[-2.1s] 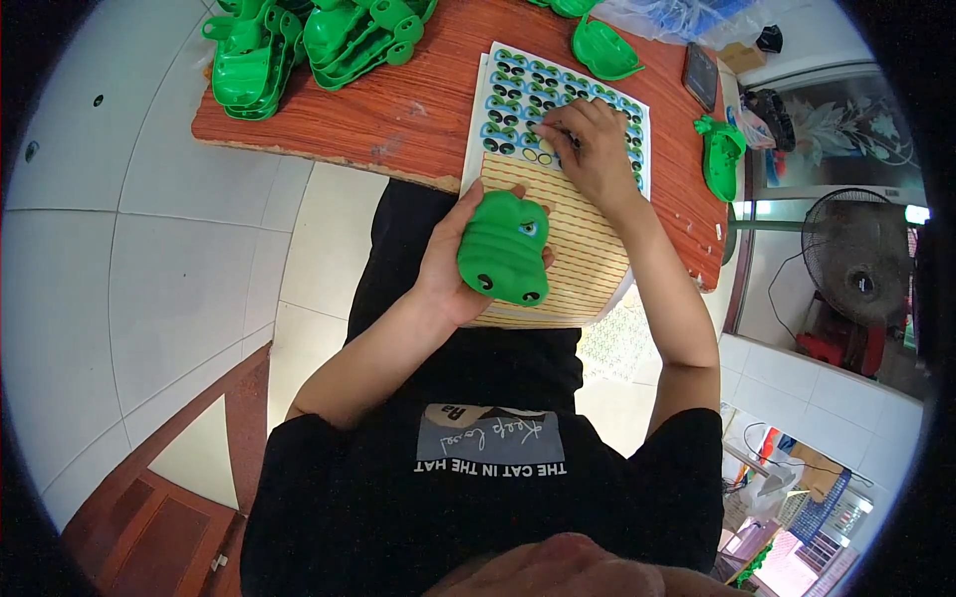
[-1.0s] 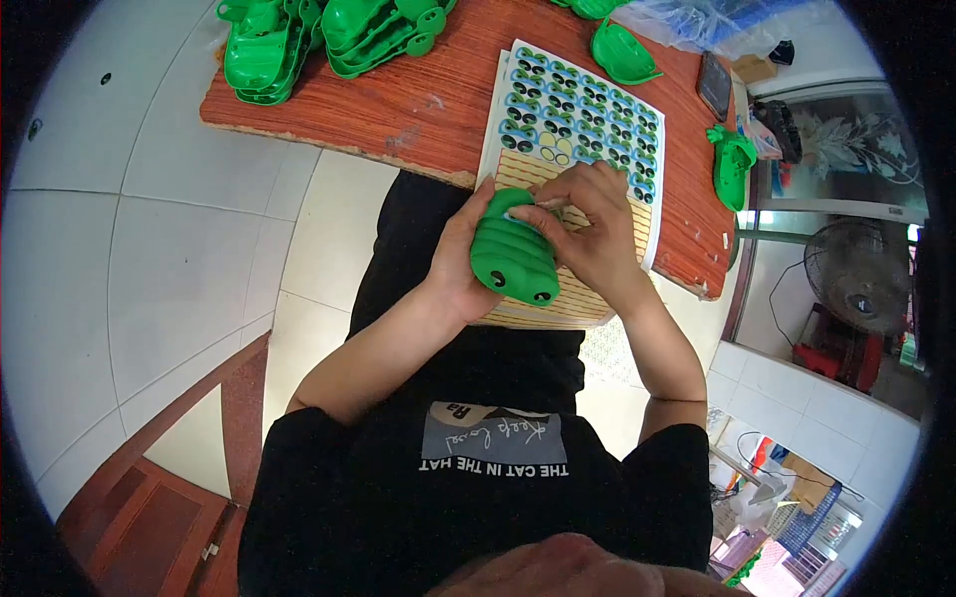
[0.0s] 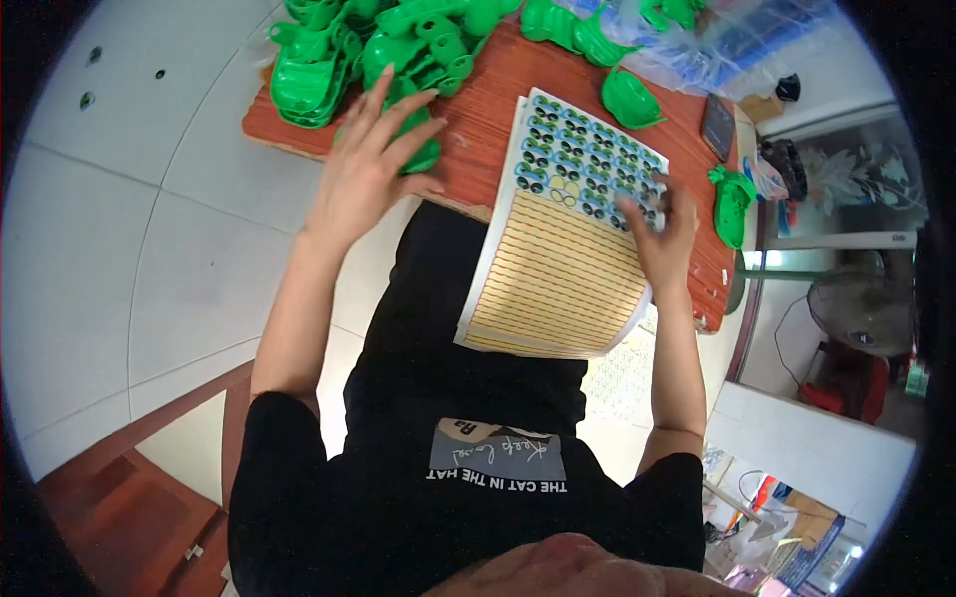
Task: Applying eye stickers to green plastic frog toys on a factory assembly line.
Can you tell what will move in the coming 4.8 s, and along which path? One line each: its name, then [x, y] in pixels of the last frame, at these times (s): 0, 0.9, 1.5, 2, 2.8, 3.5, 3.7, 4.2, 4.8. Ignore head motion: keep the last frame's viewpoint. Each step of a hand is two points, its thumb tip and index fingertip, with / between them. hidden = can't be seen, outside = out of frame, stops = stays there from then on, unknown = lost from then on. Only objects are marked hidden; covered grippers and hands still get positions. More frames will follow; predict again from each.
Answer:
green plastic toy head: [409, 128] [383, 144] stops
green plastic toy head: [630, 99] [522, 326] [517, 285] [524, 277] [525, 273] [526, 275] [525, 276] [527, 275] [529, 269]
black oval sticker: hidden hidden hidden hidden [525, 182] [525, 182] [525, 182] [516, 181] [511, 287]
left hand: [437, 186]/[446, 123] [507, 260]/[568, 236] [493, 241]/[537, 232] [502, 233]/[534, 231] [504, 235]/[539, 228] [504, 235]/[537, 232] [501, 235]/[536, 233] [505, 234]/[543, 234] [509, 232]/[543, 232]
right hand: [635, 202]/[660, 179] [593, 322]/[584, 308] [561, 185]/[568, 180] [552, 187]/[561, 184] [561, 320]/[586, 318] [551, 178]/[560, 176] [540, 176]/[549, 172] [532, 189]/[554, 187] [527, 293]/[552, 281]

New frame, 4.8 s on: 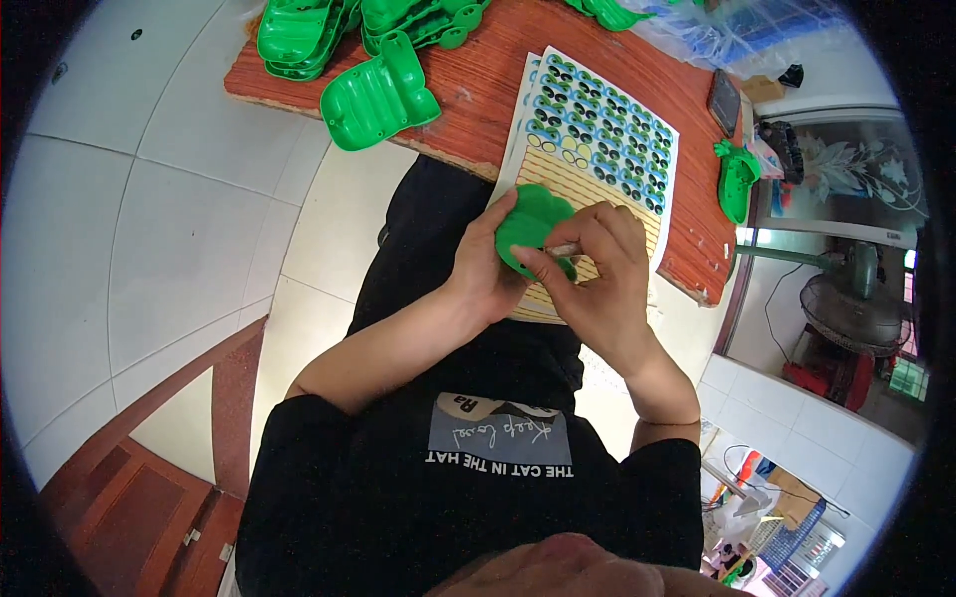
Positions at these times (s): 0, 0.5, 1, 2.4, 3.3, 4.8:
green plastic toy head: [532, 231] [531, 239] [530, 237] [526, 238] [527, 239] [525, 283]
blue and green eye sticker: hidden hidden [560, 129] [551, 222] [551, 223] hidden
left hand: [511, 192]/[547, 193] [510, 195]/[542, 191] [506, 193]/[540, 191] [504, 194]/[537, 190] [504, 194]/[543, 193] [532, 254]/[556, 232]
right hand: [533, 257]/[561, 245] [573, 132]/[583, 131] [563, 131]/[577, 133] [588, 186]/[607, 180] [532, 131]/[552, 124] [613, 222]/[656, 192]

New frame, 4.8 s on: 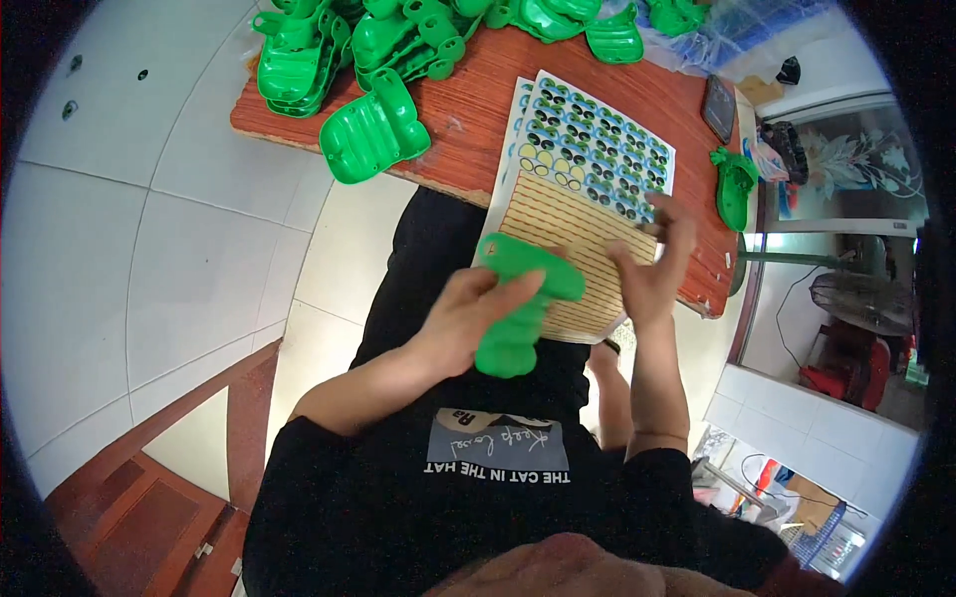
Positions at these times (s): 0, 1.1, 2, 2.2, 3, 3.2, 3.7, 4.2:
green plastic toy head: [520, 303] [379, 137] [404, 102] [396, 103] stops
green plastic toy head: hidden hidden hidden hidden outside outside outside [525, 264]
left hand: [525, 275]/[550, 253] [501, 268]/[524, 235] [454, 164]/[462, 104] [433, 164]/[419, 111] [442, 257]/[396, 216] [433, 251]/[397, 207] [437, 256]/[430, 221] [535, 271]/[530, 159]
right hand: [609, 240]/[649, 207] [633, 129]/[650, 119] [668, 71]/[666, 71] [710, 63]/[704, 49] outside outside outside [570, 274]/[549, 250]

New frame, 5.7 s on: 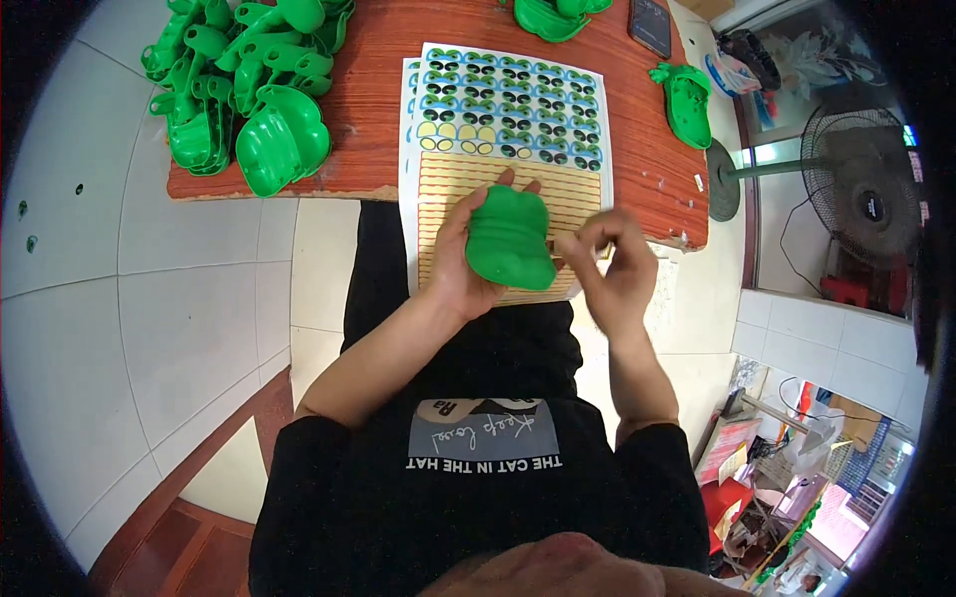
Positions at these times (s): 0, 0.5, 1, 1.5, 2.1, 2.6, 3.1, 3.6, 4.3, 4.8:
black oval sticker: [559, 243] [537, 276] [541, 277] stops
black oval sticker: [508, 151] [508, 151] [508, 151] [508, 151] [504, 253] [500, 264] stops
blue and green eye sticker: hidden hidden hidden hidden hidden hidden hidden [527, 143] [531, 218] [530, 215]
right hand: [561, 239]/[584, 237] [553, 269]/[582, 256] [525, 145]/[532, 140] [523, 146]/[535, 142] [517, 257]/[544, 241] [541, 207]/[560, 196] [543, 133]/[553, 131] [543, 145]/[562, 143] [540, 217]/[564, 209] [529, 128]/[534, 120]

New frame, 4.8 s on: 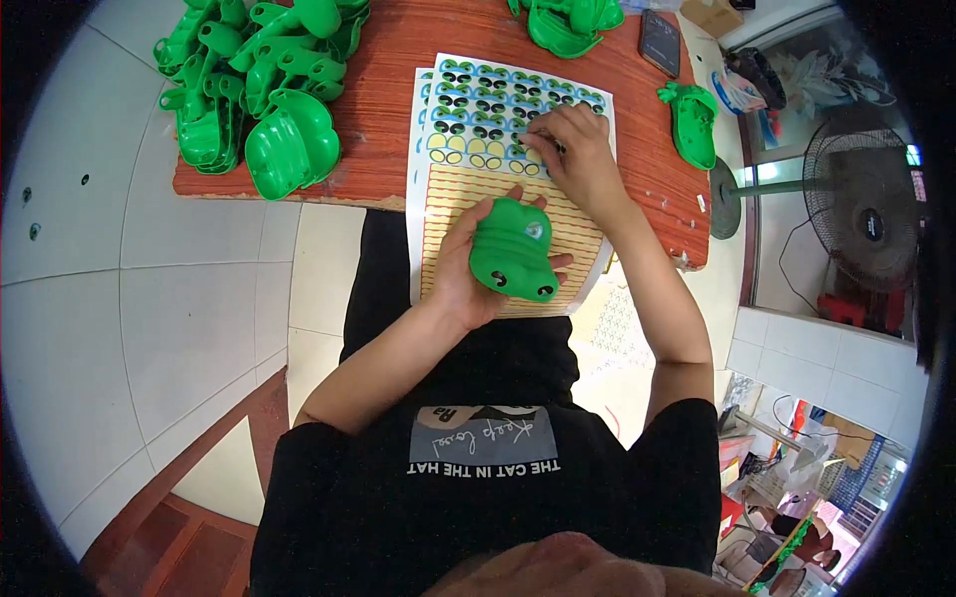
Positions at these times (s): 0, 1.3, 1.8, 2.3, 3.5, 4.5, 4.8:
green plastic toy head: [512, 249] [514, 253] [514, 252] [265, 206] [287, 144] stops
green plastic toy head: hidden hidden [571, 1] [571, 1] [575, 2] [504, 310] [520, 258]
blue and green eye sticker: [517, 151] [504, 221] [499, 223] hidden hidden hidden hidden
left hand: [485, 200]/[526, 189] [484, 203]/[526, 200] [484, 201]/[527, 198] [254, 202]/[216, 119] [437, 263]/[450, 232] [522, 310]/[545, 271] [485, 198]/[542, 196]
right hand: [536, 142]/[540, 134] [517, 222]/[536, 204] [515, 224]/[536, 184] [658, 211]/[655, 162] [585, 10]/[601, 15] [557, 239]/[562, 223] [586, 163]/[592, 159]

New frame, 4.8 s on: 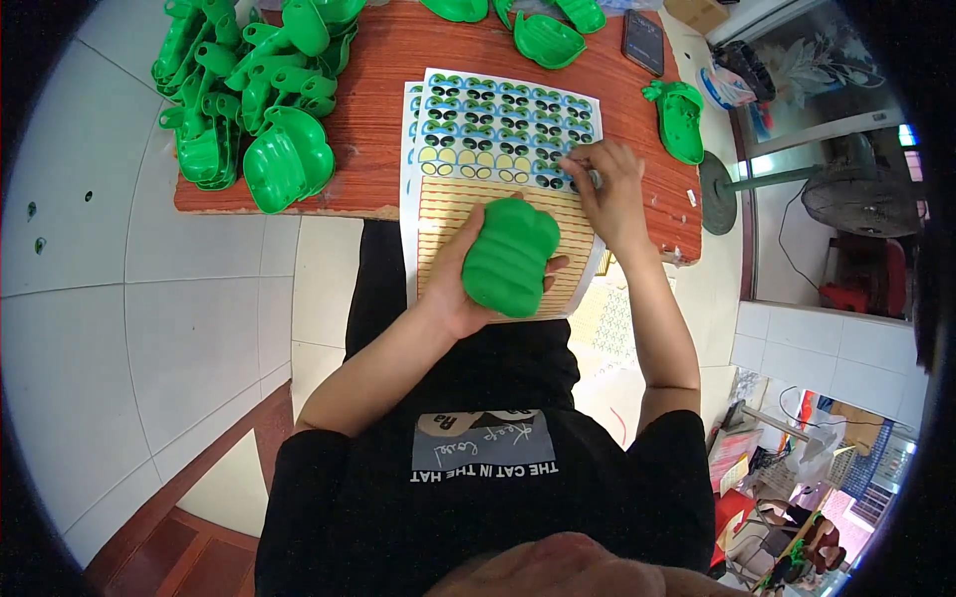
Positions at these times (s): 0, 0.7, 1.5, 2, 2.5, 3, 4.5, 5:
green plastic toy head: [509, 257] [516, 254] [525, 245] stops
black oval sticker: hidden hidden hidden [539, 183] [539, 183] [542, 181] [507, 278] [506, 277]
right hand: [575, 166]/[581, 161] [567, 173]/[573, 168] [544, 181]/[559, 173] [560, 169]/[567, 162] [555, 177]/[563, 171] [552, 189]/[570, 186] [572, 180]/[581, 180] [581, 256]/[601, 260]

